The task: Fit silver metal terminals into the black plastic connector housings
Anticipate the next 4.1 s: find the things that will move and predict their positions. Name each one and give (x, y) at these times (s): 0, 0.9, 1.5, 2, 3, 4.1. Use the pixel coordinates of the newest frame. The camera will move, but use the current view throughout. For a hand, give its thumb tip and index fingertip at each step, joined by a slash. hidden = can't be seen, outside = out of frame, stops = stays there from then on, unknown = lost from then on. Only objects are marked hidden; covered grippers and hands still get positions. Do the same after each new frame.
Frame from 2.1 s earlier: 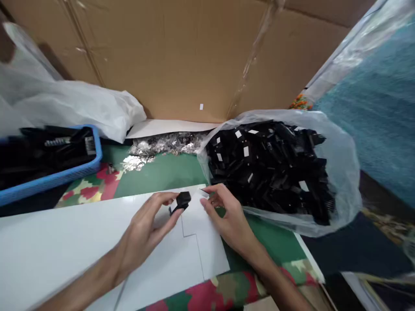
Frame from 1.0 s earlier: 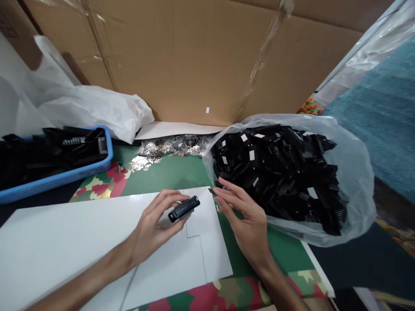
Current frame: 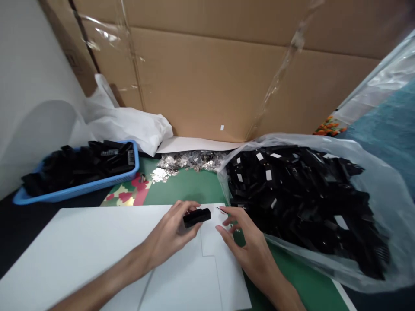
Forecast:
black plastic connector housing: (196, 217) (190, 204) stops
left hand: (197, 223)/(200, 211) (126, 148)/(122, 151) (197, 211)/(203, 211) (205, 238)/(206, 225) (204, 235)/(202, 228) (197, 237)/(202, 225)
right hand: (222, 226)/(220, 208) (220, 226)/(217, 206) (224, 223)/(222, 217) (212, 233)/(206, 221) (212, 234)/(204, 220) (214, 241)/(209, 219)

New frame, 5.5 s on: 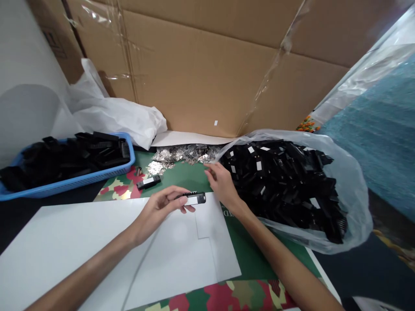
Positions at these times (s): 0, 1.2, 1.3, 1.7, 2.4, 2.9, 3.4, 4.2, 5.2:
black plastic connector housing: (193, 199) (189, 209) (189, 212) (192, 215) (190, 217) (190, 223) (187, 224) stops
black plastic connector housing: hidden hidden hidden hidden hidden hidden hidden (275, 136) (294, 147)
left hand: (187, 197)/(191, 196) (192, 214)/(191, 203) (193, 216)/(194, 207) (194, 220)/(197, 209) (193, 222)/(195, 207) (257, 149)/(263, 144) (280, 139)/(277, 136) (278, 137)/(274, 136) (293, 148)/(292, 144)
right hand: (207, 172)/(201, 168) (207, 206)/(204, 198) (206, 206)/(204, 201) (206, 212)/(202, 211) (208, 214)/(201, 215) (204, 215)/(198, 216) (199, 220)/(194, 216) stops

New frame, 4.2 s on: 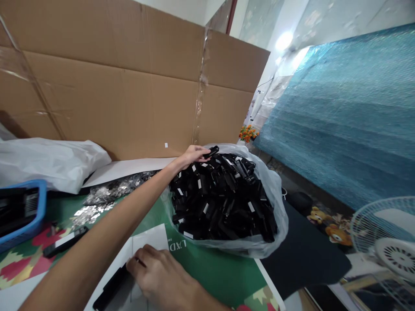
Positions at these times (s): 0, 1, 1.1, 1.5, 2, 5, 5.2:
black plastic connector housing: (112, 288) (112, 290) (112, 289) (111, 290) (115, 278) hidden (130, 265)
black plastic connector housing: (210, 153) (223, 161) (223, 161) (221, 161) (220, 162) (242, 160) (243, 161)
left hand: (212, 153)/(212, 152) (223, 162)/(222, 158) (222, 162)/(222, 158) (220, 162)/(220, 158) (163, 206)/(166, 199) unknown
right hand: (136, 271)/(130, 268) (131, 277)/(128, 273) (132, 278)/(128, 273) (133, 278)/(128, 274) (141, 267)/(134, 264) (250, 166)/(245, 164) (245, 158)/(243, 160)

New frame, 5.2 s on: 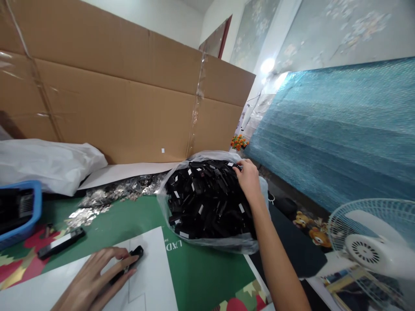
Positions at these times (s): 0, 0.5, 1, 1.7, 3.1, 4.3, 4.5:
black plastic connector housing: (127, 263) (114, 269) (124, 261) (120, 268) (116, 285) (116, 274) (110, 290)
left hand: (123, 276)/(135, 256) (125, 268)/(131, 246) (125, 266)/(129, 251) (122, 276)/(127, 254) (122, 289)/(134, 263) (120, 271)/(133, 248) (121, 284)/(124, 277)
right hand: (236, 163)/(234, 165) (129, 263)/(130, 259) (150, 239)/(151, 241) (147, 249)/(148, 253) (135, 268)/(125, 261) (140, 258)/(126, 248) (134, 222)/(129, 218)

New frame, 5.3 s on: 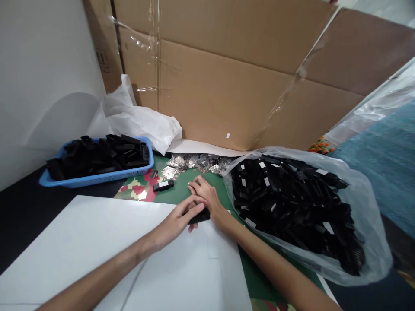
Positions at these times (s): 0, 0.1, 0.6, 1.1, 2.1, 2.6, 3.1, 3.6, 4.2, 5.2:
black plastic connector housing: (199, 215) (199, 213) (195, 208) (198, 215) (197, 219) (198, 220) (199, 223) (199, 221) (201, 219) (202, 223)
small silver metal terminal: hidden hidden (195, 186) (215, 201) (215, 208) (210, 208) (208, 213) (209, 210) (211, 209) (211, 214)
left hand: (205, 203)/(208, 207) (205, 203)/(208, 208) (202, 211)/(201, 204) (203, 219)/(203, 207) (201, 221)/(203, 213) (202, 222)/(201, 215) (203, 224)/(201, 220) (202, 222)/(202, 217) (203, 219)/(202, 215) (203, 222)/(204, 217)
right hand: (190, 186)/(187, 187) (191, 188)/(191, 186) (192, 188)/(194, 185) (216, 202)/(213, 201) (215, 211)/(217, 209) (212, 210)/(209, 209) (210, 213)/(205, 213) (212, 212)/(205, 214) (214, 208)/(209, 210) (211, 213)/(209, 217)

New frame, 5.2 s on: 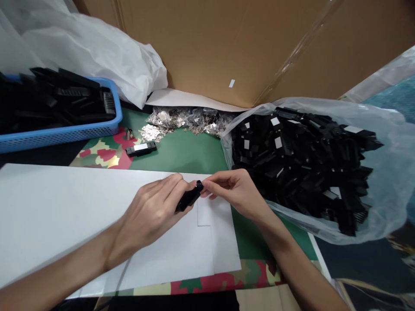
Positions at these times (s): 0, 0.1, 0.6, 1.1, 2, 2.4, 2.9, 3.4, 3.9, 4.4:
black plastic connector housing: (141, 149) (141, 149) (141, 149) (141, 149) (141, 149) (141, 149) (141, 149) (141, 149) (141, 149) (155, 151)
black plastic connector housing: (189, 196) (190, 197) (189, 197) (188, 197) (190, 202) (190, 203) (179, 183) (183, 185) (209, 162) (360, 118)
left hand: (191, 195)/(192, 190) (191, 195)/(192, 189) (191, 197)/(192, 189) (190, 196)/(191, 187) (192, 203)/(196, 198) (192, 205)/(195, 198) (193, 180)/(182, 187) (197, 183)/(186, 192) (186, 179)/(180, 154) (153, 156)/(155, 148)
right hand: (202, 184)/(200, 188) (202, 183)/(200, 189) (203, 183)/(200, 189) (202, 183)/(202, 189) (202, 196)/(200, 198) (200, 194)/(202, 196) (200, 188)/(189, 171) (205, 192)/(194, 182) (223, 172)/(219, 163) (361, 115)/(351, 109)

